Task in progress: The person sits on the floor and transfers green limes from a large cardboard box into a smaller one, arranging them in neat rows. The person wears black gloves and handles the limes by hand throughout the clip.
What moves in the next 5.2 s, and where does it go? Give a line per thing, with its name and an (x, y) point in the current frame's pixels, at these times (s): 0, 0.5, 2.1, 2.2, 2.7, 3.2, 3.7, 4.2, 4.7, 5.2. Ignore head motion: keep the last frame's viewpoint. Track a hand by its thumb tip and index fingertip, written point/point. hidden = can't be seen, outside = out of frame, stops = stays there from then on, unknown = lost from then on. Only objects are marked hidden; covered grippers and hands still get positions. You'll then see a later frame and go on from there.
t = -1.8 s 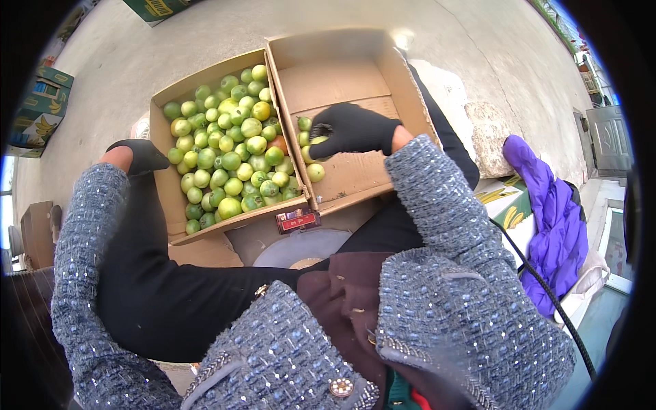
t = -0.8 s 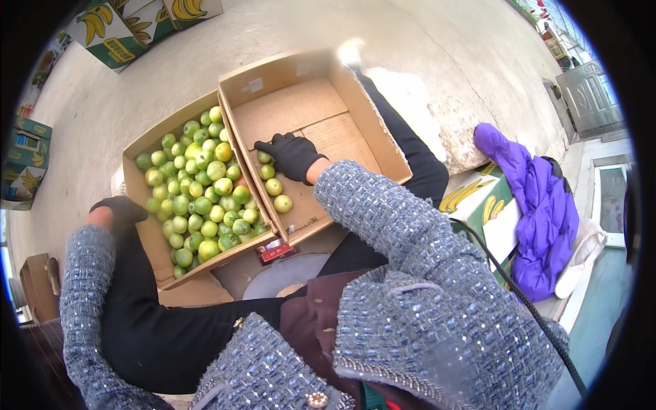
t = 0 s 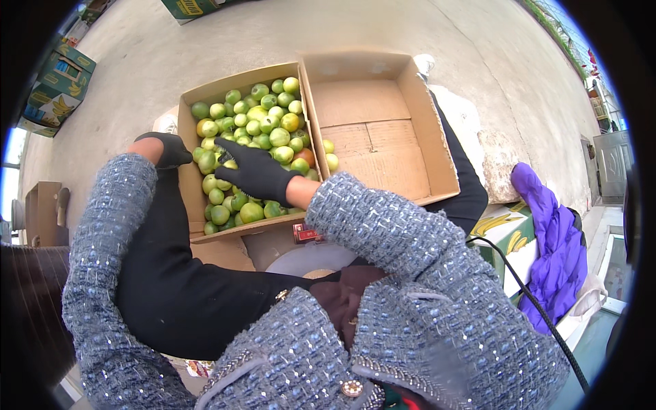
yellow-green lime: (327, 147) (327, 147) (327, 147) (327, 147) (327, 147) (327, 117) (293, 121) hidden hidden hidden
pale green lime: (331, 162) (331, 162) (211, 183) (224, 181) hidden hidden hidden hidden hidden hidden
pale green lime: (338, 186) (338, 186) (338, 186) (338, 186) (338, 186) (338, 186) (338, 186) (313, 176) (286, 164) (284, 172)
right hand: (217, 172)/(219, 147) (224, 189)/(227, 177) (230, 183)/(230, 166) (228, 192)/(225, 176) (335, 135)/(334, 119) (323, 127)/(321, 108) (302, 142)/(290, 133) (331, 198)/(330, 181) (291, 174)/(284, 148) (313, 165)/(309, 141)

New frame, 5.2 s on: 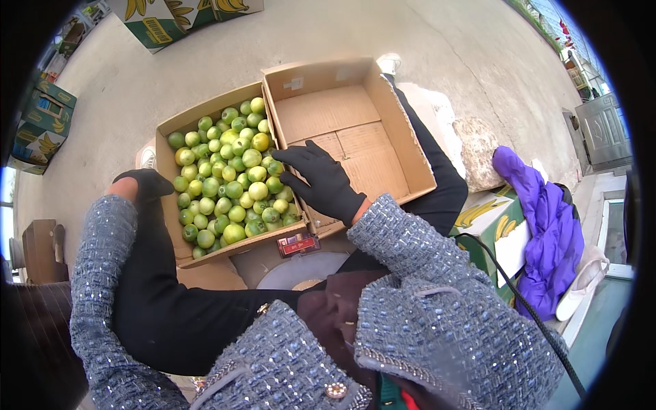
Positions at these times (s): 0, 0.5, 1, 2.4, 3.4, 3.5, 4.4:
left hand: (170, 190)/(165, 190) (91, 209)/(93, 165) (482, 391)/(487, 352) (139, 229)/(133, 213) (179, 219)/(183, 216) (178, 220)/(182, 215) (267, 219)/(320, 207)
right hand: (284, 182)/(277, 159) (284, 238)/(282, 205) (277, 240)/(287, 219) (285, 234)/(293, 209) (297, 244)/(304, 225) (298, 244)/(306, 225) (321, 203)/(311, 204)

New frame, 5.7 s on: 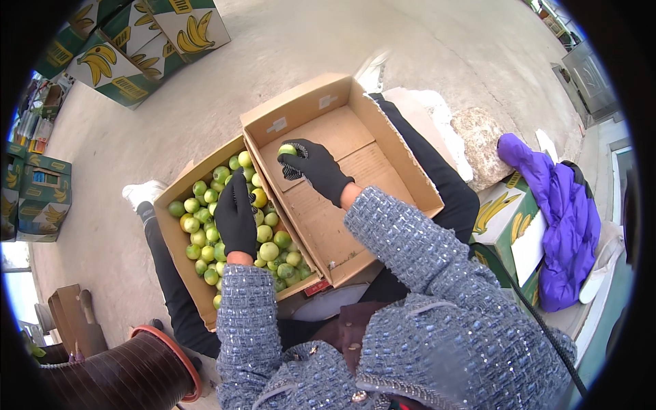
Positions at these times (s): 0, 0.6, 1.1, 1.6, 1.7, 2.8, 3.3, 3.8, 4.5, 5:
dark green lime: (287, 152) (265, 148) stops
light green lime: hidden (236, 165) (304, 137) (279, 141) stops
green lime: hidden hidden hidden (220, 174) (212, 175) (293, 137) (301, 130) (293, 135) stops
pale green lime: hidden hidden hidden hidden hidden hidden (225, 168) (237, 175) (269, 175) (304, 127)
left hand: (251, 189)/(237, 172) (236, 168)/(232, 158) (223, 170)/(212, 165) (234, 170)/(213, 174) (224, 171)/(206, 172) (248, 166)/(229, 173) (226, 172)/(223, 168) (237, 186)/(235, 178) (275, 184)/(258, 169) (247, 191)/(235, 177)
right hand: (282, 163)/(280, 151) (276, 158)/(276, 146) (301, 133)/(300, 131) (286, 150)/(286, 141) (285, 150)/(284, 142) (292, 142)/(300, 127) (300, 139)/(307, 127) (296, 139)/(305, 132) (278, 166)/(273, 162) (307, 128)/(310, 121)

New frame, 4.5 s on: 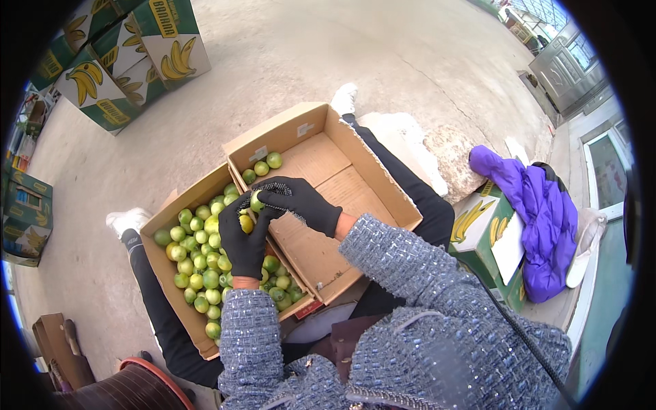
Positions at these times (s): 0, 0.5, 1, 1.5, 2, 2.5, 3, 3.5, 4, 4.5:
pale green lime: (257, 200) (285, 155) stops
green lime: hidden hidden hidden (217, 201) (244, 209) (313, 142) (301, 147) stops
green lime: hidden hidden hidden hidden hidden hidden hidden (267, 197) (307, 143) (311, 139)
left hand: (261, 209)/(244, 195) (233, 218)/(220, 204) (234, 201)/(223, 191) (231, 199)/(219, 199) (245, 203)/(249, 207) (262, 206)/(263, 206) (249, 208)/(257, 206) (244, 219)/(242, 193) (220, 228)/(220, 206) (196, 216)/(172, 217)
right hand: (264, 192)/(258, 188) (287, 156)/(290, 148) (299, 160)/(301, 153) (288, 187)/(286, 181) (262, 223)/(249, 185) (304, 147)/(309, 137) (303, 151)/(306, 140) (271, 207)/(264, 179) (311, 144)/(309, 136) (310, 158)/(314, 147)

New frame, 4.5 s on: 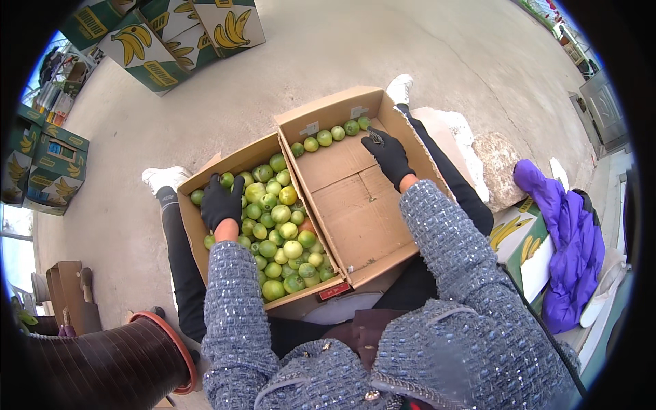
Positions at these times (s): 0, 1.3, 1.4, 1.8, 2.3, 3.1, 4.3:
green lime: (227, 180) (372, 127) (381, 125) (371, 123) (376, 120) stops
dark green lime: hidden hidden hidden hidden hidden (221, 190) (302, 161)
left hand: (239, 179)/(214, 177) (348, 193)/(341, 182) (350, 194)/(342, 183) (344, 196)/(336, 184) (348, 197)/(340, 185) (228, 187)/(218, 178) (333, 199)/(326, 180)
right hand: (364, 140)/(369, 131) (382, 122)/(381, 126) (385, 121)/(383, 125) (378, 117)/(371, 126) (380, 121)/(384, 121) (338, 157)/(329, 156) (301, 165)/(308, 160)

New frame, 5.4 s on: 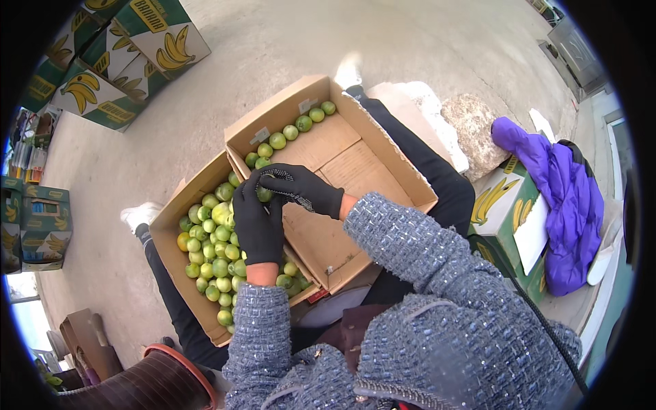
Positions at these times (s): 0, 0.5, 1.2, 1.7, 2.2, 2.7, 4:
large green lime: (264, 192) (280, 158) stops
light green lime: hidden hidden hidden (203, 210) (275, 158) (291, 148) (295, 144)
left hand: (270, 196)/(249, 175) (304, 201)/(284, 175) (231, 205)/(219, 189) (207, 209)/(194, 206) (291, 195)/(262, 174) (296, 198)/(279, 177) (313, 205)/(293, 178)
right hand: (270, 177)/(260, 172) (278, 154)/(289, 148) (285, 151)/(285, 150) (291, 156)/(290, 155) (284, 153)/(279, 149) (291, 149)/(294, 143) (308, 139)/(310, 124)

